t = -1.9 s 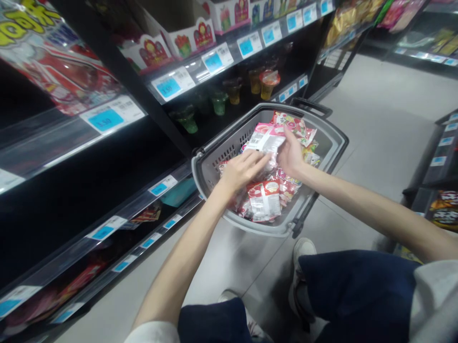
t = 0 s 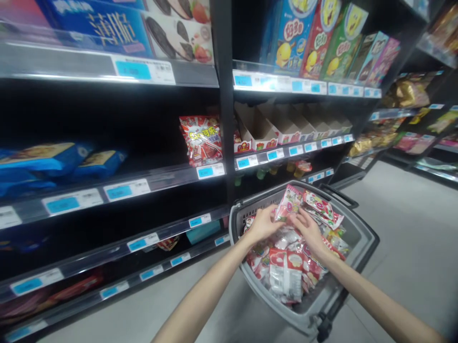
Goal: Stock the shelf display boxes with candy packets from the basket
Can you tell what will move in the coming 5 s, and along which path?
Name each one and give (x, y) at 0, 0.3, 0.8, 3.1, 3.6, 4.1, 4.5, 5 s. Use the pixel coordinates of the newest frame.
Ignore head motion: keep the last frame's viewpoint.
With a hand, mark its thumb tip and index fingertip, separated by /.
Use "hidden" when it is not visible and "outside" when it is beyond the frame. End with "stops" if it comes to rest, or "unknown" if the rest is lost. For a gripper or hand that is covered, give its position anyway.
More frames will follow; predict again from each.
pink peach gummy packet: (289, 204) (288, 205) (292, 214) hidden (265, 112) stops
left hand: (285, 224)/(283, 213) (284, 223)/(282, 214) (276, 230)/(286, 219) (285, 252)/(291, 247) (279, 242)/(282, 242) (268, 245)/(269, 242) (266, 248)/(267, 242) (266, 229)/(265, 230)

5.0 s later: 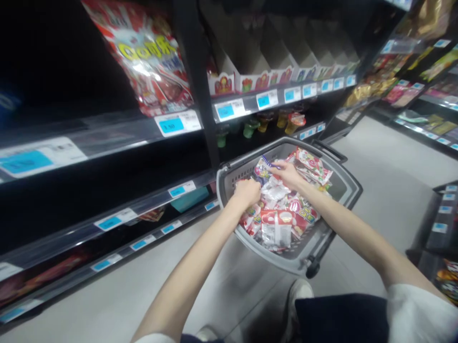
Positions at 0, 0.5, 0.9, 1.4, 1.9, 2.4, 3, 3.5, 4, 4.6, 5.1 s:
purple blueberry gummy packet: (263, 171) (266, 169) (264, 175) (265, 174) (271, 168) (272, 167) (263, 160) (265, 163) stops
left hand: (258, 190)/(257, 192) (259, 178)/(257, 167) (268, 181)/(254, 158) (264, 193)/(254, 156) (258, 183)/(254, 153) (255, 182)/(267, 160) (259, 168)/(262, 158) (254, 159)/(257, 162) (252, 165)/(256, 163) stops
right hand: (267, 169)/(268, 165) (266, 170)/(270, 172) (270, 162)/(270, 171) (271, 161)/(273, 169) (280, 156)/(281, 168) (280, 155)/(284, 166) (277, 156)/(268, 165) (274, 162)/(271, 165) (273, 161)/(270, 166) (273, 162)/(269, 167) (278, 156)/(270, 167)

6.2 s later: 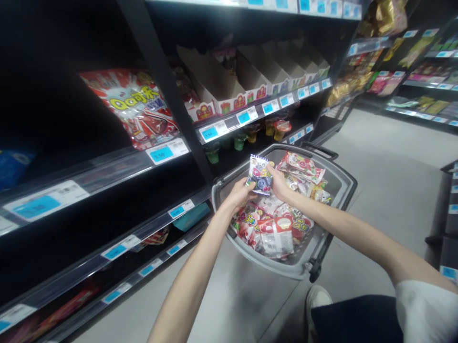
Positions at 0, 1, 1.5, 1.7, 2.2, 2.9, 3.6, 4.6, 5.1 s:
purple blueberry gummy packet: (260, 175) (261, 176) (258, 178) (258, 176) (262, 169) (288, 138) (303, 55) hidden hidden
left hand: (258, 183)/(258, 180) (259, 186)/(258, 182) (264, 194)/(257, 183) (263, 191)/(256, 180) (255, 189)/(260, 171) (260, 213)/(264, 210) (260, 218)/(264, 213) (263, 222)/(268, 209) (262, 219)/(268, 208)
right hand: (266, 164)/(263, 169) (266, 164)/(264, 171) (262, 167)/(263, 175) (262, 167)/(265, 172) (258, 176)/(260, 163) (273, 149)/(279, 142) (282, 69)/(301, 53) unknown

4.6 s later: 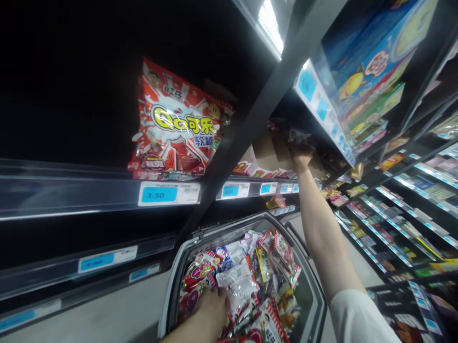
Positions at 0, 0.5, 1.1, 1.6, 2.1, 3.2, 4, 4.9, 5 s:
red cola gummy packet: (240, 285) (240, 285) (240, 285) (240, 285) (253, 273) (244, 280) (245, 279) (247, 268) (246, 265)
left hand: (219, 326)/(230, 298) (220, 321)/(230, 295) (215, 321)/(229, 301) (218, 306)/(226, 301) (248, 299)/(241, 264) (231, 317)/(229, 279) (230, 310)/(230, 278) (230, 292)/(236, 252) (238, 288)/(238, 254)

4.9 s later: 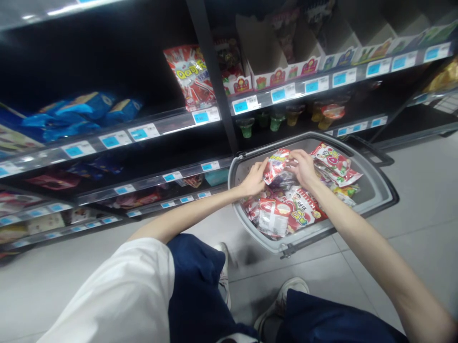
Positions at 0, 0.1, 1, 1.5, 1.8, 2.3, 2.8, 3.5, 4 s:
red cola gummy packet: (277, 165) (274, 162) (278, 169) (281, 170) (280, 168) (279, 165) (267, 150) (276, 160) (281, 163)
left hand: (269, 181)/(271, 160) (272, 177)/(273, 161) (277, 191)/(278, 192) (277, 193)/(277, 194) (275, 185)/(275, 177) (260, 173)/(268, 156) (258, 157)/(262, 159) (275, 176)/(271, 186) unknown

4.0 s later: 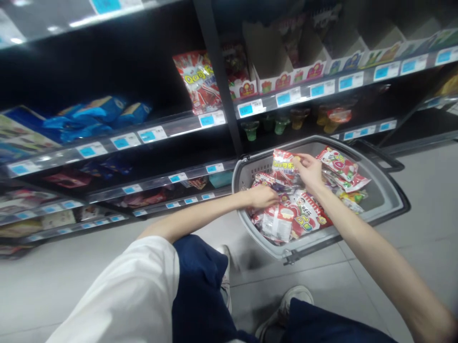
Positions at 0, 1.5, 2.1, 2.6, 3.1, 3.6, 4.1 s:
red cola gummy packet: (286, 167) (244, 146) (178, 63) (189, 68) (197, 77) (199, 75) (200, 80)
right hand: (293, 159)/(295, 156) (291, 162)/(287, 163) (290, 162)/(287, 163) (291, 161)/(287, 163) (287, 164)/(285, 165) (285, 165)/(284, 166) (284, 167)/(282, 169)

